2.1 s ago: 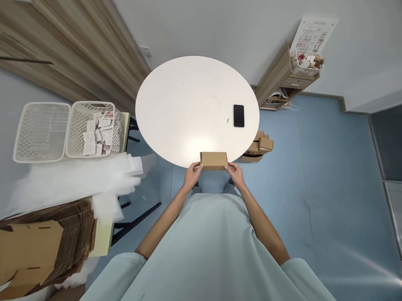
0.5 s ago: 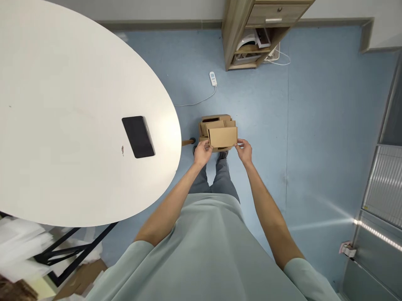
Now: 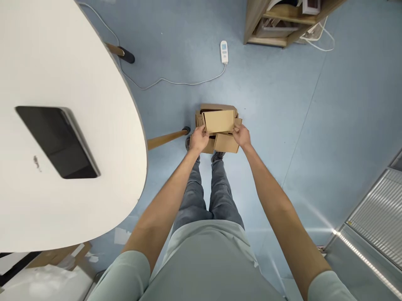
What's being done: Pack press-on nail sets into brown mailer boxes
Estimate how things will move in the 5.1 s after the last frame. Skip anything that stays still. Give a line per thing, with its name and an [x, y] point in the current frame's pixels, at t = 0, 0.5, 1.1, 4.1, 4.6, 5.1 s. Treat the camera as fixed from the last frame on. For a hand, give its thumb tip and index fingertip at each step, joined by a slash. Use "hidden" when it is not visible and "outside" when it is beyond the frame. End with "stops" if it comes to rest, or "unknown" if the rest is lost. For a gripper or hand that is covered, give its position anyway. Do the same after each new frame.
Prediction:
brown mailer box: [219, 121] [213, 128] [206, 124] stops
brown mailer box: [227, 143] [227, 143] [227, 143] [225, 144] [230, 141] [235, 138]
right hand: [230, 129]/[230, 125] [225, 136]/[225, 134] [204, 146]/[207, 135] [233, 143]/[233, 139] unknown

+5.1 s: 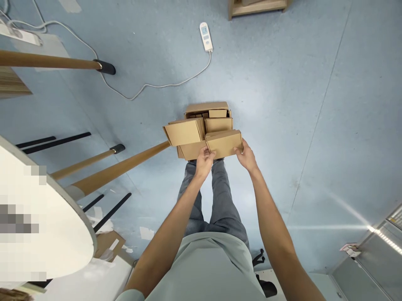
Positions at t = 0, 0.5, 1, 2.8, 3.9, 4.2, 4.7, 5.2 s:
brown mailer box: [224, 144] [226, 138] [222, 131] [221, 135] stops
left hand: [214, 151]/[210, 147] [214, 145]/[212, 139] [198, 151]/[196, 145] [169, 152]/[162, 146] unknown

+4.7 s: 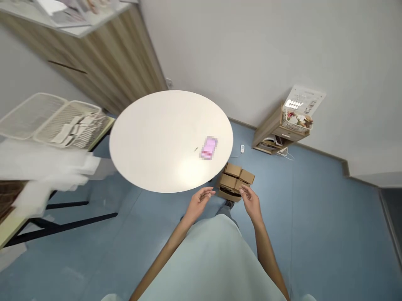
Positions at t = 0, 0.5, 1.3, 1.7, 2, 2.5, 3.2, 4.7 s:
press-on nail card: hidden hidden hidden hidden hidden [53, 137] [41, 125] [32, 130]
left hand: [212, 193]/[214, 189] [81, 224]/[93, 211] outside/[10, 164] [52, 143]/[58, 141] [68, 143]/[73, 141] [58, 135]/[59, 138] [32, 129]/[43, 138] [8, 130]/[53, 134]
right hand: [241, 189]/[240, 185] [123, 214]/[133, 204] [15, 162]/[28, 161] [33, 146]/[52, 147] [10, 144]/[37, 146] [7, 147]/[35, 149] [37, 111]/[50, 120] [34, 119]/[54, 122]

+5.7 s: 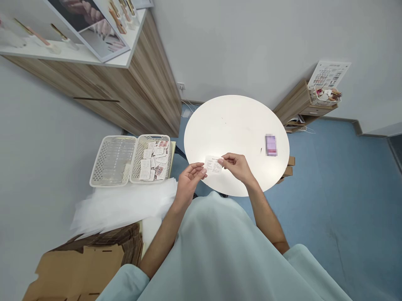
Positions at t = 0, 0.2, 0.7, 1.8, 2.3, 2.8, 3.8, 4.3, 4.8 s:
press-on nail card: [213, 165] [214, 166] [211, 162] [213, 167] [215, 169] [216, 174] [222, 170] [225, 170] [212, 170]
left hand: [207, 169]/[204, 164] [206, 168]/[212, 164] [211, 167]/[211, 160] [209, 171]/[205, 168] [208, 166]/[210, 172] [213, 165]/[213, 163] [218, 168]/[215, 169] [222, 167]/[219, 168] [209, 172]/[204, 169]
right hand: [218, 160]/[219, 163] [219, 159]/[219, 163] [217, 157]/[217, 158] [219, 162]/[220, 164] [221, 165]/[220, 169] [225, 181]/[221, 183] [227, 171]/[227, 173] [230, 172]/[228, 174] [215, 168]/[216, 164]

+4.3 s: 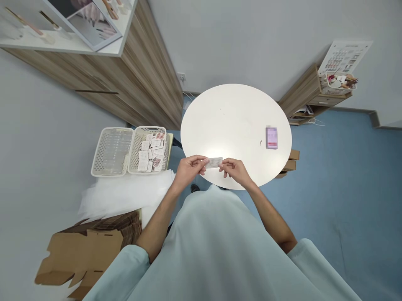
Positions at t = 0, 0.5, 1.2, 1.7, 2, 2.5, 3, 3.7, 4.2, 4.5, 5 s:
press-on nail card: [214, 162] [204, 162] [199, 162] stops
clear plastic case: hidden hidden hidden hidden hidden hidden [95, 163] [192, 159] [229, 168] [232, 169] [224, 173]
left hand: [210, 159]/[209, 161] [200, 165]/[196, 161] [191, 165]/[190, 162] [154, 170]/[155, 167] [114, 168]/[107, 164] [112, 167]/[102, 165] [108, 161]/[83, 153] [188, 164]/[178, 143] [224, 165]/[224, 155] [237, 176]/[229, 160] [227, 179]/[225, 163]
right hand: [219, 165]/[219, 166] [207, 161]/[209, 156] [203, 160]/[206, 155] [184, 156]/[187, 153] [157, 161]/[162, 157] [147, 166]/[151, 163] [148, 166]/[151, 163] [193, 167]/[193, 149] [232, 182]/[227, 160] [233, 180]/[231, 162] [225, 186]/[223, 165]

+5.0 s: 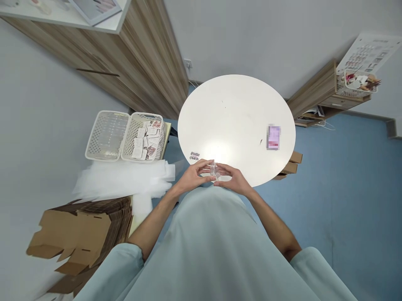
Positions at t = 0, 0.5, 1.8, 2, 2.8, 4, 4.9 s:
press-on nail card: [195, 156] [195, 156] [195, 156] [194, 157] [219, 154] [242, 169] [238, 164]
clear plastic case: [214, 171] [203, 174] [177, 164] [166, 167] [197, 160] [243, 162] [239, 163]
left hand: [216, 178]/[217, 161] [200, 177]/[205, 162] [174, 164]/[176, 157] [161, 168]/[163, 160] [193, 159]/[195, 153] [240, 160]/[241, 156] [237, 158]/[236, 153]
right hand: [213, 185]/[214, 163] [203, 182]/[203, 165] [200, 157]/[203, 155] [195, 162]/[200, 152] [222, 155]/[226, 153] [254, 150]/[250, 150] [245, 169]/[242, 176]

